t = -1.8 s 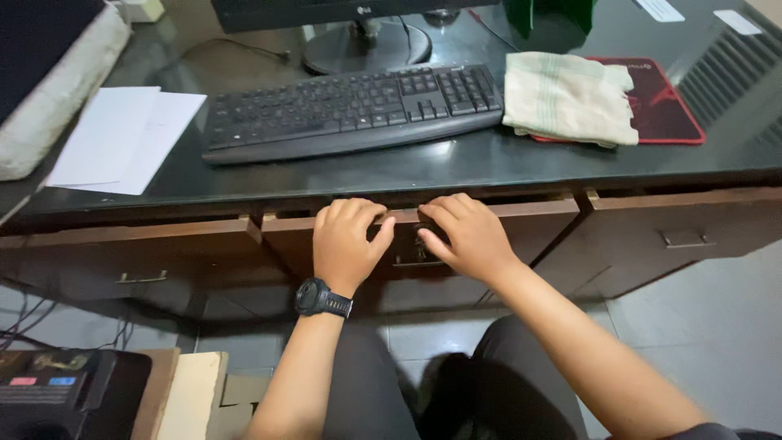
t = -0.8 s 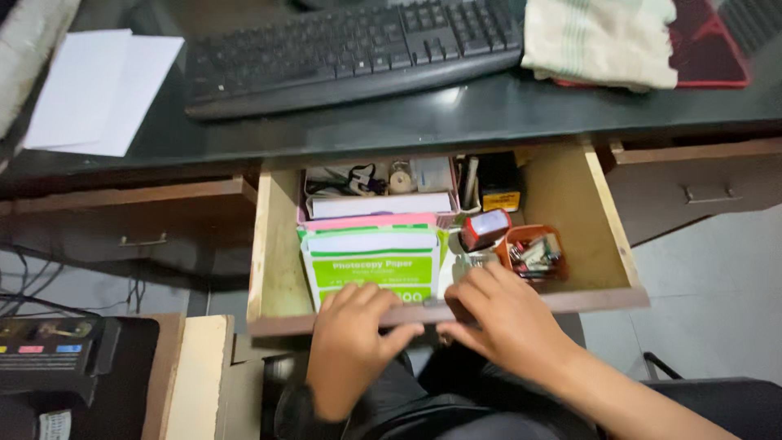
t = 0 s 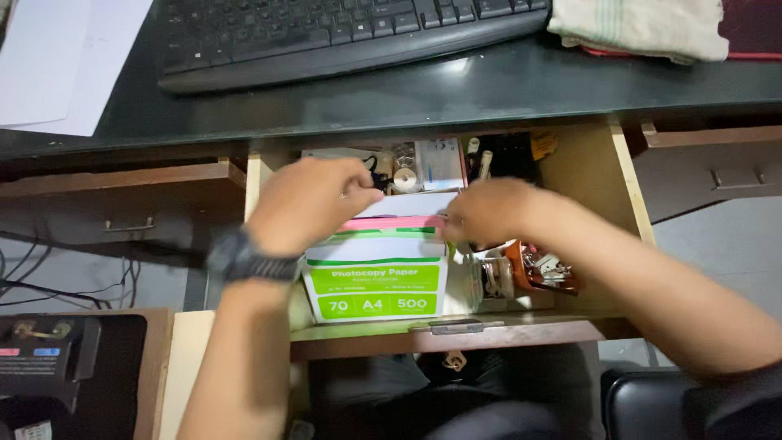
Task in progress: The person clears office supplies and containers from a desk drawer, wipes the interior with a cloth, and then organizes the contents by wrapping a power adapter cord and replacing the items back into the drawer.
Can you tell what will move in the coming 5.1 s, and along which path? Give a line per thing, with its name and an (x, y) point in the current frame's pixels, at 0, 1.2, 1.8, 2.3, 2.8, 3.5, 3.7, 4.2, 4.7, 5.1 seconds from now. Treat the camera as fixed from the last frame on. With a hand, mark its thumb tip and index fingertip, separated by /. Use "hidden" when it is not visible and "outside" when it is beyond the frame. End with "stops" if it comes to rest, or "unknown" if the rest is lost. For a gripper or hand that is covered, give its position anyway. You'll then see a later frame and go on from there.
green photocopy paper pack with folders: (376, 273) (375, 275) (484, 118) outside outside stops
black keyboard: (348, 31) (348, 31) (348, 31) (348, 31) outside outside outside outside stops
left hand: (375, 196)/(361, 188) (391, 181)/(378, 184) (330, 74)/(404, 27) (414, 75)/(409, 23) (239, 45)/outside outside outside (377, 148)/(381, 144) (467, 278)/(475, 244) (458, 274)/(473, 279)
right hand: (437, 239)/(460, 232) (411, 276)/(415, 250) (670, 147)/(646, 79) outside outside outside outside (437, 199)/(443, 184) (553, 290)/(520, 217) (548, 251)/(535, 241)

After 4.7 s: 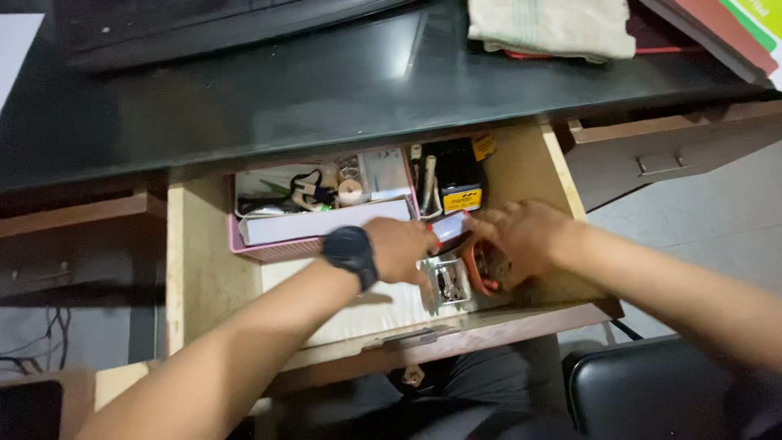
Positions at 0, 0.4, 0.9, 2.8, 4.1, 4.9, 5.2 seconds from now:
orange mesh pen holder: (491, 266) (492, 272) (514, 242) outside stops
clear and teal small holder: (447, 284) (445, 292) (439, 250) outside stops
red self-inking stamp: (450, 229) (450, 229) (450, 229) (450, 229) outside hidden hidden
left hand: (424, 288)/(430, 251) (418, 282)/(434, 284) (401, 251)/(411, 238) unknown
right hand: (509, 287)/(470, 219) (500, 248)/(488, 239) (513, 213)/(503, 210) (314, 151)/(327, 162) outside unknown

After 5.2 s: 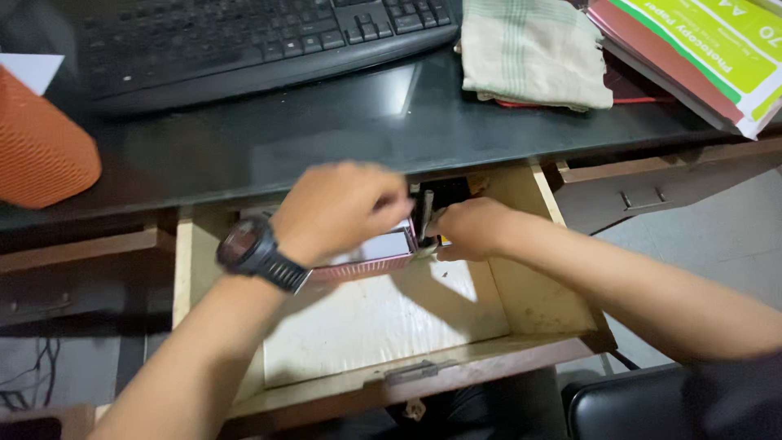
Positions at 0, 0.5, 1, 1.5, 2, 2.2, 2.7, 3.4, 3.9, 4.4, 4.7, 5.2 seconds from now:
green carton holding pens: (425, 226) (442, 231) (566, 133) (693, 76) (599, 1) outside outside (469, 2) stops
black hole punch with yellow label: (450, 196) (450, 196) (450, 196) (450, 196) (450, 196) (450, 196) (450, 196) (450, 196) (463, 216) (479, 232) (497, 217) (235, 34)
left hand: (404, 201)/(392, 200) (356, 240)/(349, 233) (358, 222)/(355, 219) (371, 241)/(367, 234) (396, 165)/(388, 167) (353, 99)/(343, 74) (308, 73)/(276, 21) (287, 54)/(277, 36) (379, 211)/(370, 214) (337, 183)/(328, 187) (314, 166)/(309, 169) (218, 123)/(212, 128)
right hand: (441, 259)/(431, 239) (456, 269)/(468, 270) (628, 199)/(620, 172) (729, 111)/(748, 71) (656, 43)/(677, 1) outside outside (464, 135)/(468, 129) (438, 218)/(460, 159) (466, 249)/(469, 179) (513, 254)/(474, 137) (273, 81)/outside

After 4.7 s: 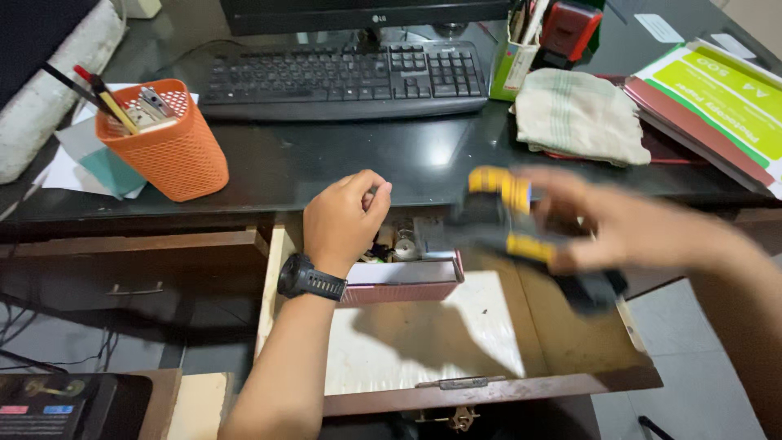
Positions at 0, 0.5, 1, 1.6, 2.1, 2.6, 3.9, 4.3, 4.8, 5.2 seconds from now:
black hole punch with yellow label: (532, 238) (327, 91) (246, 94) (138, 65) (113, 92) (138, 97) stops
pink basket of supplies: (391, 263) (391, 263) (391, 263) (391, 263) (391, 263) (391, 263) (396, 314) (397, 310) (445, 300) (413, 177)
left hand: (387, 187)/(381, 191) (313, 153)/(308, 157) (321, 165)/(313, 178) (271, 148)/(268, 148) (237, 157)/(241, 152) (247, 138)/(250, 139) (349, 288)/(341, 277) (317, 297)/(304, 278) (355, 272)/(332, 259) (257, 92)/(275, 96)
right hand: (546, 266)/(513, 174) (356, 126)/(338, 59) (269, 130)/(252, 82) (156, 79)/(171, 54) (145, 111)/(142, 85) (222, 69)/(230, 69) (463, 305)/(469, 319) (460, 277)/(466, 308) (534, 265)/(533, 295) (544, 115)/(524, 125)

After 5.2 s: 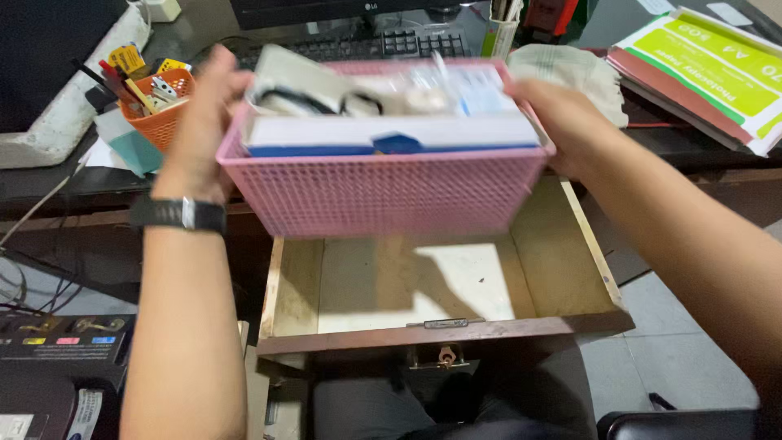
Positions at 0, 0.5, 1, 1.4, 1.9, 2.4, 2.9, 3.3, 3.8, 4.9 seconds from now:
pink basket of supplies: (389, 147) (362, 123) (351, 147) stops
plastic-wrapped pack of floral envelopes: (389, 219) (389, 219) (389, 219) (393, 231) (396, 241) (399, 248) (442, 274) (546, 257) (646, 87) (586, 108)
left hand: (241, 71)/(260, 76) (230, 44)/(251, 73) (427, 247)/(414, 240) (376, 231)/(360, 225) (378, 232)/(361, 226) (361, 234)/(350, 239) (380, 251)/(380, 265) (451, 253)/(477, 228) (557, 103)/(542, 78) (472, 241)/(465, 214)
right hand: (513, 86)/(498, 98) (465, 72)/(453, 84) (479, 256)/(483, 234) (457, 229)/(465, 210) (451, 226)/(459, 209) (463, 230)/(472, 211) (491, 262)/(484, 253) (622, 215)/(595, 218) (708, 76)/(697, 61) (519, 248)/(524, 250)

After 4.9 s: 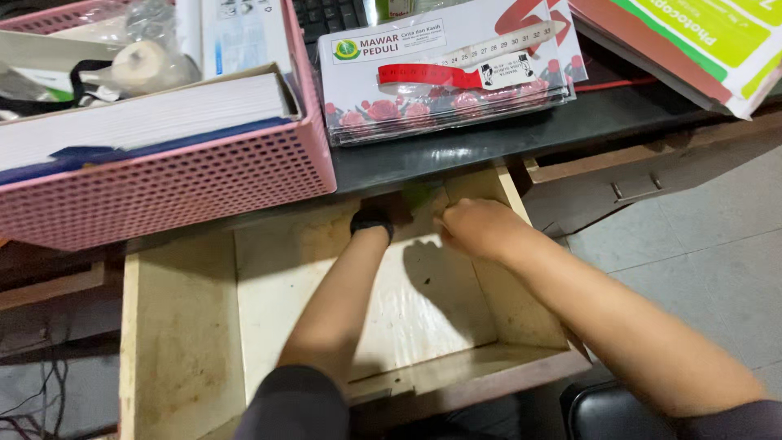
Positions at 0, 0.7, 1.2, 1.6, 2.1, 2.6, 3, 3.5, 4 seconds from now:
plastic-wrapped pack of floral envelopes: (446, 67) (446, 67) (446, 67) (446, 67) (446, 67) (446, 67) (446, 67) (446, 67) (452, 41)
small green box: (422, 196) (435, 251) (431, 265) (423, 260) (582, 85) (654, 29) (638, 55) (641, 62) (641, 62)
blue tape dispenser: hidden hidden hidden (410, 200) (439, 269) (412, 10) (401, 36) stops
white cloth with green stripes: (470, 84) (470, 84) (470, 84) (470, 84) (470, 84) (470, 84) (470, 84) (470, 84) (539, 67)
left hand: (411, 218)/(401, 187) (416, 211)/(411, 192) (440, 192)/(431, 171) (409, 226)/(402, 202) (406, 307)/(376, 263) (419, 67)/(382, 5) (451, 93)/(455, 7) (473, 133)/(499, 63) (483, 90)/(498, 10)
right hand: (446, 233)/(455, 233) (438, 255)/(452, 229) (433, 256)/(435, 230) (423, 253)/(424, 228) (665, 76)/(624, 57) (649, 22)/outside (622, 40)/(663, 8) (587, 22)/outside (561, 55)/outside

